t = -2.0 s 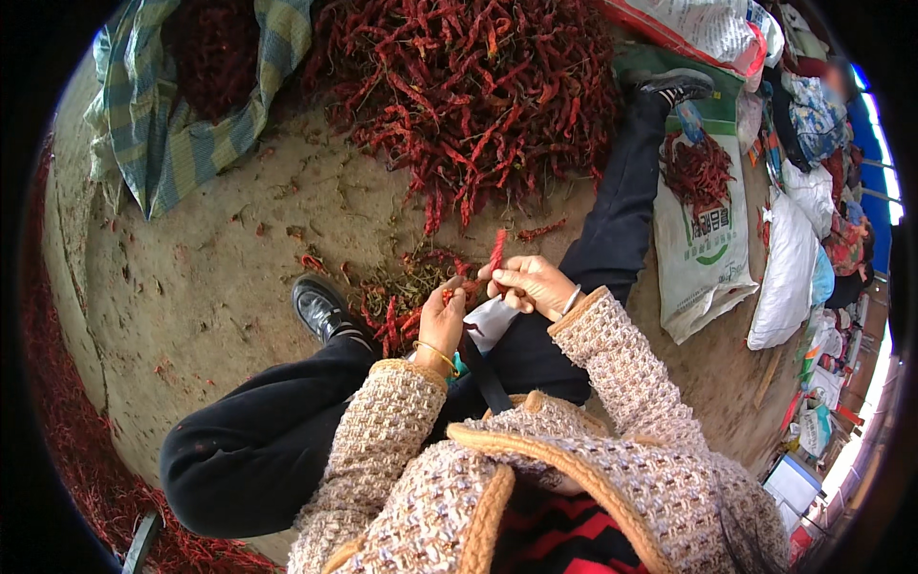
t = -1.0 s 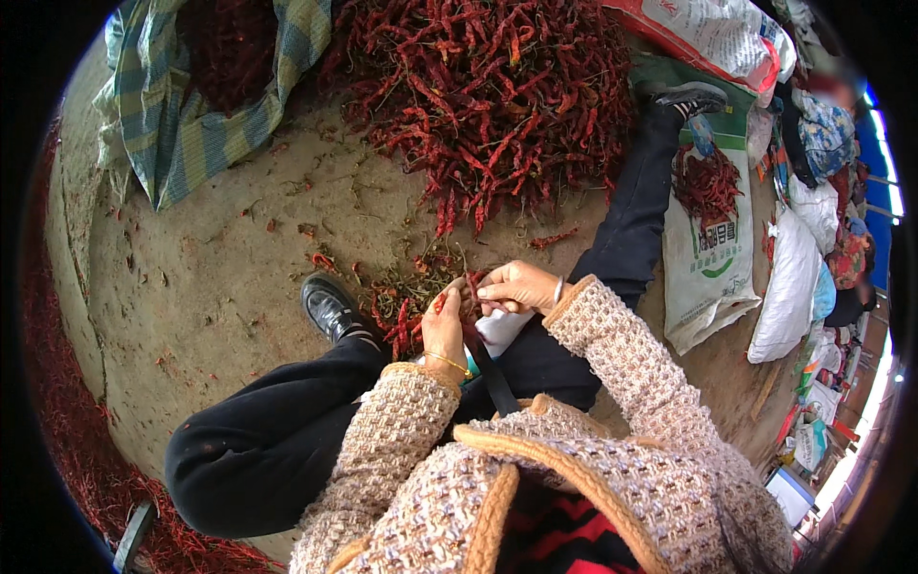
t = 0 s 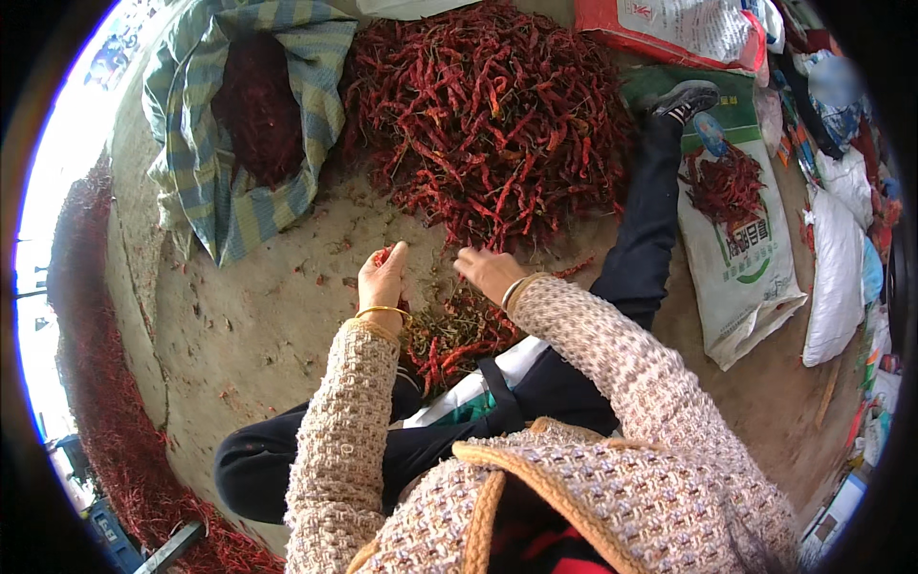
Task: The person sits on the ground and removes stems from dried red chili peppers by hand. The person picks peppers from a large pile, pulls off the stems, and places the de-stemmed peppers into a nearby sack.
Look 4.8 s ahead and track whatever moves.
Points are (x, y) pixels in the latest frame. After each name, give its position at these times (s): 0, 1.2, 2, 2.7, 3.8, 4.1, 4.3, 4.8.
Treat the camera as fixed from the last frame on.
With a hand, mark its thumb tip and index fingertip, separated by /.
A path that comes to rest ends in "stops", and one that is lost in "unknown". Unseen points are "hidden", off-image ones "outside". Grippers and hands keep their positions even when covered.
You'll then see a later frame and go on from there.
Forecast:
green and white printed woven sack: (734, 230) (734, 230) (734, 230) (734, 230) (734, 230) (734, 230) (771, 230) (742, 228)
handful of dried red chilies: (382, 258) (420, 320) (427, 309) (381, 281) (418, 312) (381, 317) (369, 334) hidden
left hand: (401, 245)/(401, 255) (436, 305)/(442, 318) (444, 307)/(442, 301) (388, 285)/(384, 285) (419, 319)/(415, 318) (393, 320)/(392, 322) (396, 320)/(397, 322) (426, 334)/(424, 338)
right hand: (472, 274)/(466, 264) (454, 292)/(455, 284) (448, 304)/(456, 311) (462, 296)/(467, 302) (514, 282)/(517, 275) (695, 265)/(697, 263) (713, 284)/(715, 285) (694, 320)/(695, 319)

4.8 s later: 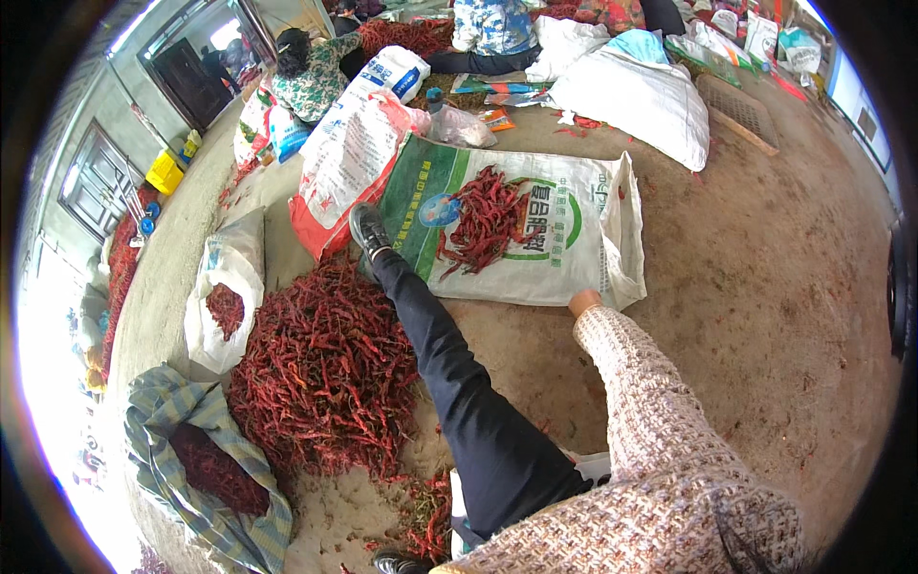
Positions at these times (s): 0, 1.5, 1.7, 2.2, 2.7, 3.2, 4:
green and white printed woven sack: (514, 225) (517, 273) (519, 276) (485, 296) stops
handful of dried red chilies: hidden (359, 568) (362, 567) (375, 523) (389, 526) (385, 526) (401, 531)
dried red chili pepper: hidden hidden hidden hidden (366, 462) (384, 521) (398, 525)
left hand: (380, 533)/(385, 536) (358, 567)/(363, 570) (363, 565)/(367, 569) (370, 509)/(377, 508) (385, 518)/(389, 512) (388, 516)/(392, 513) (403, 527)/(403, 518)
right hand: (579, 310)/(582, 307) (525, 404)/(529, 403) (526, 403)/(529, 402) (390, 413)/(387, 408) (367, 474)/(381, 474) (399, 525)/(385, 512) (390, 513)/(396, 512)

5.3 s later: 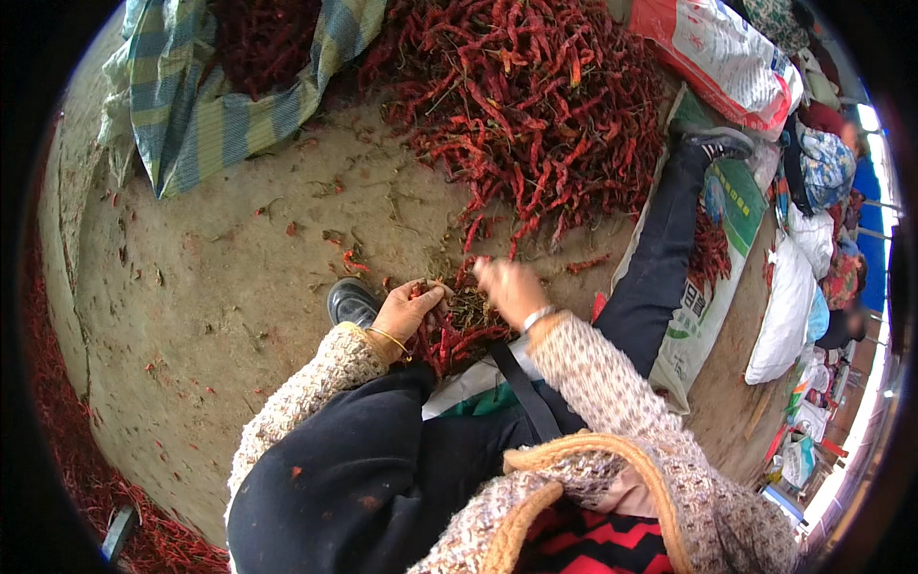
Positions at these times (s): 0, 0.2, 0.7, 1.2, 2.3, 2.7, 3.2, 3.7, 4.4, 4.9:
handful of dried red chilies: (427, 313) (426, 304) (425, 319) (444, 339) (443, 319) (427, 302) (418, 309) (424, 306) (430, 316) (407, 298)
dried red chili pepper: (472, 234) (471, 227) (453, 291) (453, 330) hidden hidden hidden hidden hidden hidden
left hand: (442, 290)/(450, 295) (446, 292)/(445, 295) (448, 290)/(458, 288) (461, 340)/(461, 329) (457, 317)/(456, 315) (434, 300)/(422, 296) (433, 280)/(427, 296) (442, 281)/(446, 268) (450, 292)/(453, 290) (407, 250)/(413, 255)
right hand: (473, 268)/(485, 288) (464, 241)/(478, 249) (460, 317)/(460, 322) (467, 325)/(472, 321) (471, 312)/(466, 295) (435, 349)/(425, 329) (469, 258)/(468, 245) (455, 276)/(446, 279) (451, 279)/(455, 285) (480, 235)/(481, 252)

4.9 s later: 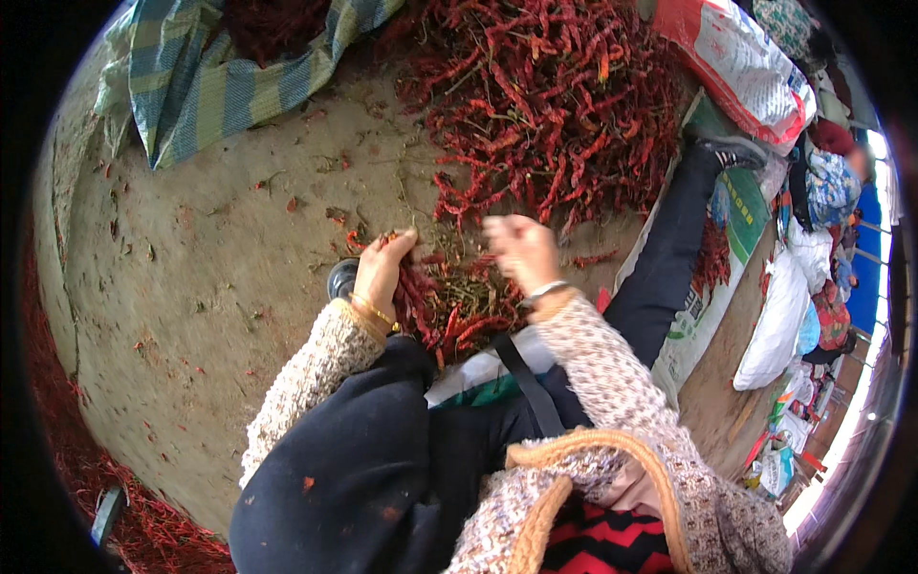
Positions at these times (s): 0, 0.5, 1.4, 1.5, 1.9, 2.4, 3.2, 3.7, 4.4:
handful of dried red chilies: (410, 284) (433, 302) (435, 318) (436, 318) (459, 328) (461, 328) (425, 300) outside hidden
left hand: (412, 234)/(418, 239) (461, 279)/(462, 282) (450, 270)/(464, 276) (450, 269)/(465, 273) (468, 323)/(471, 310) (480, 319)/(481, 311) (439, 263)/(444, 264) outside (332, 213)/(333, 207)
right hand: (490, 222)/(490, 240) (465, 270)/(464, 271) (494, 279)/(475, 290) (490, 285)/(472, 299) (482, 314)/(485, 313) (482, 298)/(497, 331) (482, 333)/(496, 334) (479, 321)/(488, 332) (477, 305)/(496, 305)

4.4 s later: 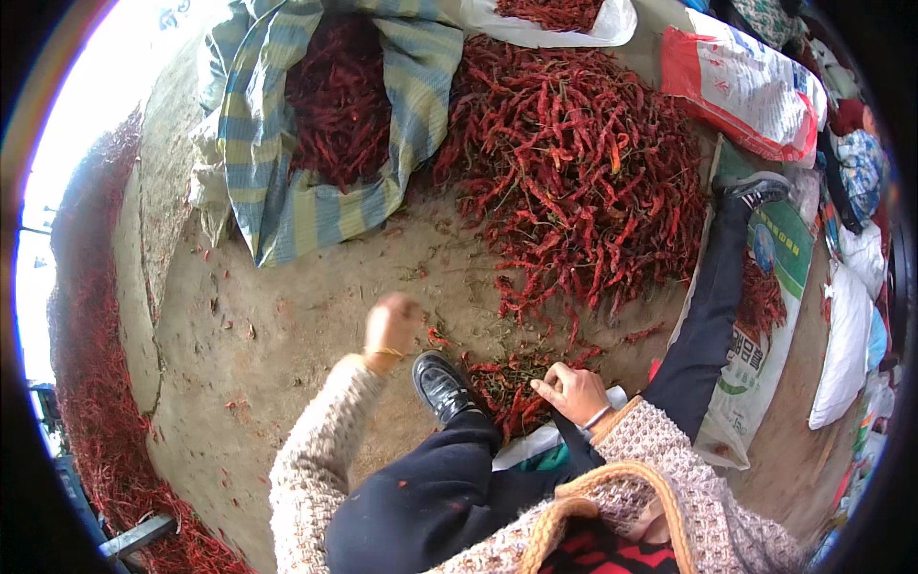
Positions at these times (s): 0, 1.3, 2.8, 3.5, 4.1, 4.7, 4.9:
left hand: (419, 311)/(420, 306) (363, 224)/(352, 207) (523, 363)/(524, 370) (526, 356)/(533, 362) (523, 356)/(528, 364) (533, 372)/(537, 377) (527, 372)/(535, 373)
right hand: (540, 384)/(558, 383) (558, 409)/(569, 406) (548, 360)/(555, 371) (554, 324)/(565, 325) (558, 332)/(567, 333) (572, 377)/(578, 380) (603, 349)/(607, 339)

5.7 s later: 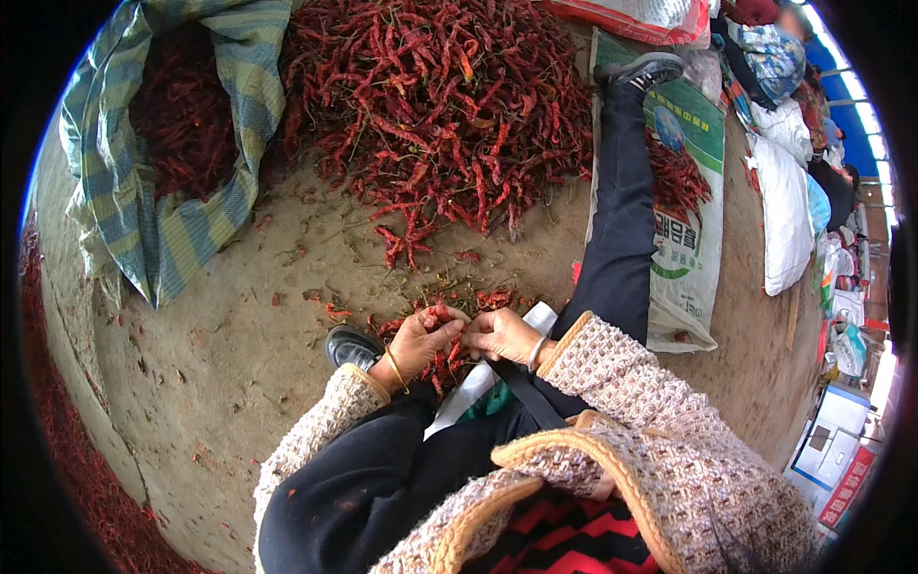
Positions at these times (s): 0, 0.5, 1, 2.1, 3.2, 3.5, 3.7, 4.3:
handful of dried red chilies: (435, 317) (421, 313) (423, 316) (406, 316) (407, 321) (415, 317) (424, 315) (397, 321)
left hand: (462, 325)/(465, 322) (435, 323)/(437, 315) (431, 302)/(443, 315) (413, 296)/(428, 291) (427, 316)/(426, 311) (438, 312)/(445, 306) (443, 319)/(446, 309) (414, 311)/(427, 310)
right hand: (462, 338)/(465, 344) (472, 339)/(474, 350) (445, 304)/(444, 297) (448, 319)/(446, 326) (449, 340)/(451, 351) (458, 308)/(459, 321) (450, 316)/(458, 326) (458, 249)/(484, 248)

